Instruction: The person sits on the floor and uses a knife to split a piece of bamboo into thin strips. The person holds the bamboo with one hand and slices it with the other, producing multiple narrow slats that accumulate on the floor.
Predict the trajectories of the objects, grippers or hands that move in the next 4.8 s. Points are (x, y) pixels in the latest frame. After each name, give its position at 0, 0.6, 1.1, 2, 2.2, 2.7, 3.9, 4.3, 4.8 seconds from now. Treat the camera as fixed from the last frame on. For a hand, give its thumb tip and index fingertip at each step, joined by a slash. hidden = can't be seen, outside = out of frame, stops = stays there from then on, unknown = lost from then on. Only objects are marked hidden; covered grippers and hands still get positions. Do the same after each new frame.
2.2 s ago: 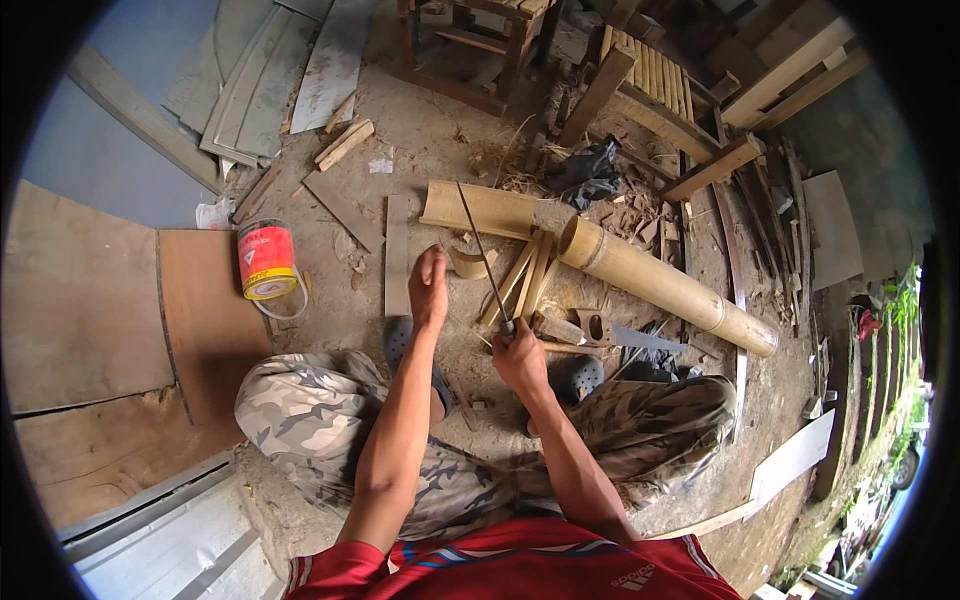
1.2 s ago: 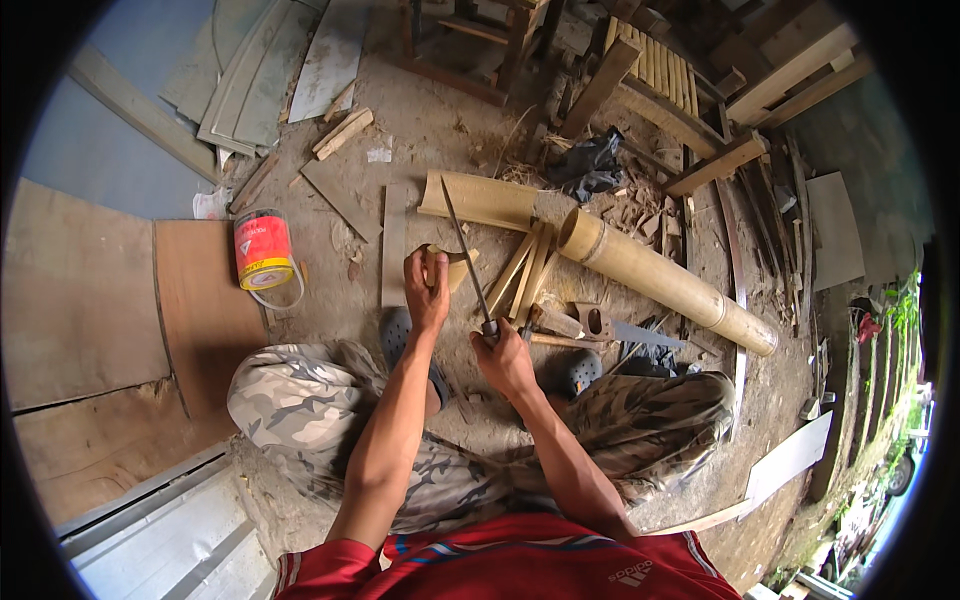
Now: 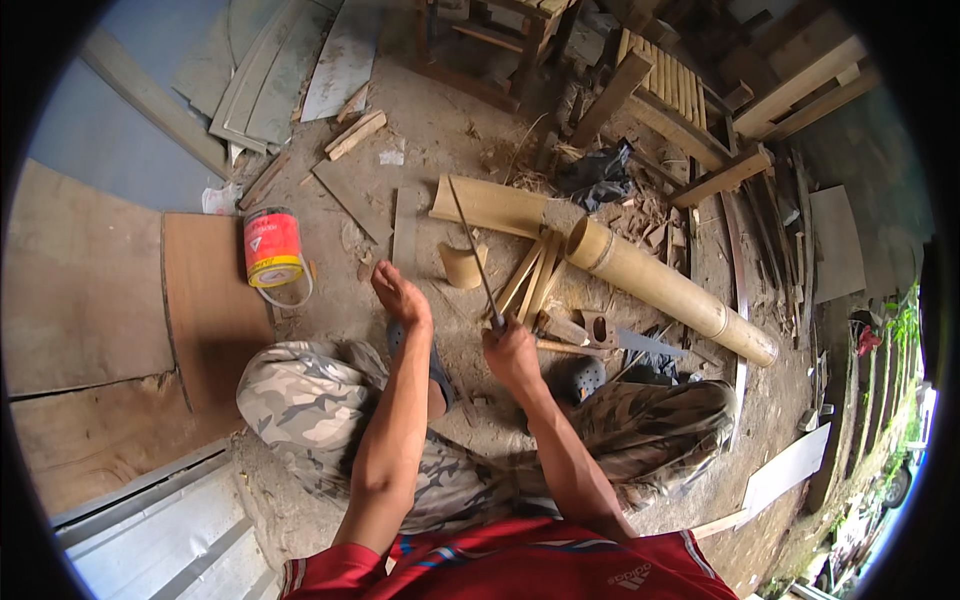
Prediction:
long machete knife: (478, 259) (498, 258) (493, 262) (538, 225) (520, 247) (530, 227) (479, 297) (498, 252) (494, 265)
short curved bamboo piece: (462, 264) (481, 259) (478, 264) (501, 218) (498, 238) (504, 214) (466, 294) (481, 248) (479, 255)
left hand: (379, 257)/(382, 255) (386, 261)/(387, 262) (392, 265)/(393, 264) (395, 269)/(397, 270) (397, 271)/(398, 271) (393, 276)/(396, 277) (396, 284)/(400, 287) (390, 280)/(394, 283) (388, 251)/(388, 243)
right hand: (486, 330)/(497, 326) (500, 327)/(508, 325) (504, 333)/(511, 330) (518, 304)/(528, 315) (504, 322)/(512, 330) (503, 317)/(510, 327) (500, 351)/(505, 351) stops

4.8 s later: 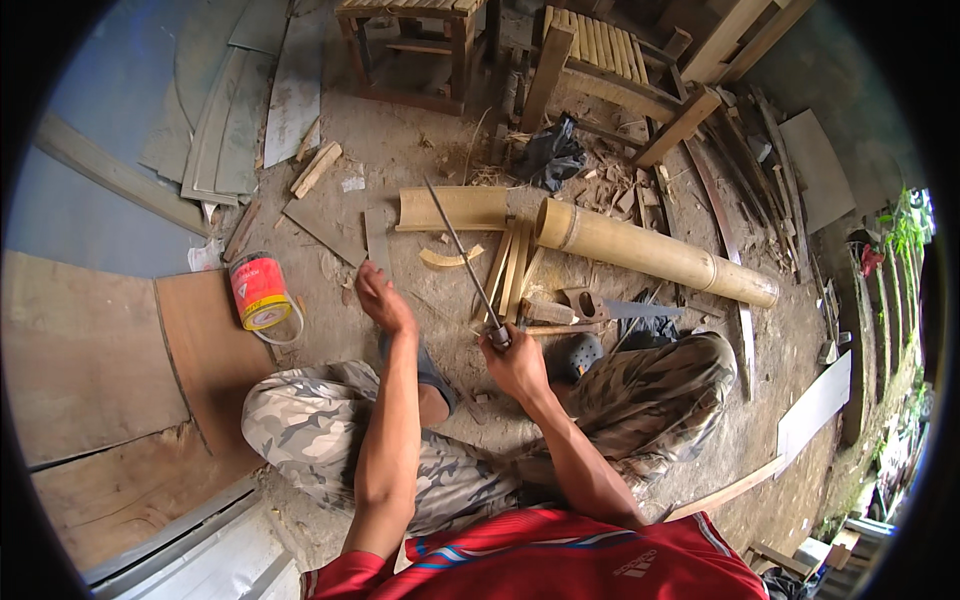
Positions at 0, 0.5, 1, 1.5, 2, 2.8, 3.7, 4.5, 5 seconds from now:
long machete knife: (466, 264) (468, 265) (482, 246) (458, 274) (454, 293) (470, 302) (467, 321) (501, 313) (480, 261)
short curved bamboo piece: (450, 258) (451, 261) (465, 244) (446, 276) (449, 288) (463, 289) (430, 286) (438, 283) (442, 285)
narrow pale bamboo slat: hidden hidden hidden hidden hidden hidden (455, 278) (531, 273) (531, 273)
left hand: (364, 270)/(366, 263) (351, 282)/(353, 277) (354, 283)/(358, 281) (434, 255)/(425, 258) (427, 270)/(421, 273) (426, 263)/(413, 264) (406, 264)/(417, 279) (416, 256)/(417, 268) (418, 258)/(428, 264)
right hand: (485, 339)/(493, 341) (485, 339)/(495, 340) (495, 332)/(502, 335) (472, 335)/(487, 342) (464, 360)/(474, 365) (463, 368)/(473, 373) (480, 374)/(486, 376) (496, 365)/(501, 377) (483, 340)/(494, 342)

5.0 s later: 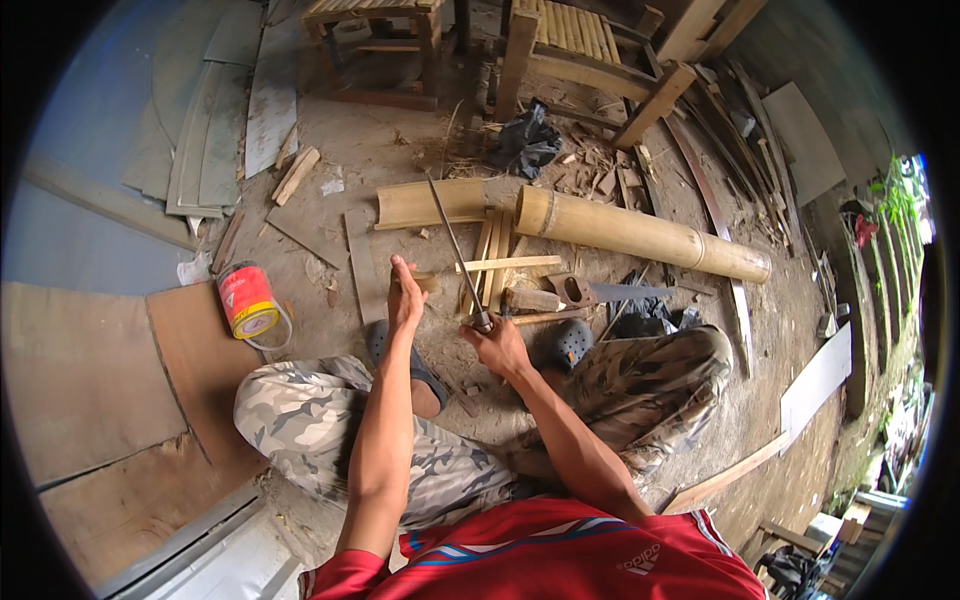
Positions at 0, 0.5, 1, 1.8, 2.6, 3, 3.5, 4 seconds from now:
long machete knife: (458, 253) (456, 298) (451, 303) (450, 305) (450, 305) (451, 303) (445, 293) (441, 282)
left hand: (397, 255)/(409, 261) (428, 279)/(417, 272) (430, 287)/(421, 277) (434, 295)/(424, 280) (434, 292)/(426, 284) stops
right hand: (466, 331)/(477, 333) (473, 366)/(491, 361) (470, 367)/(489, 363) (483, 370)/(495, 365) (484, 363)/(499, 362) (484, 362)/(498, 362) (475, 350)/(490, 355) (470, 339)/(484, 344)

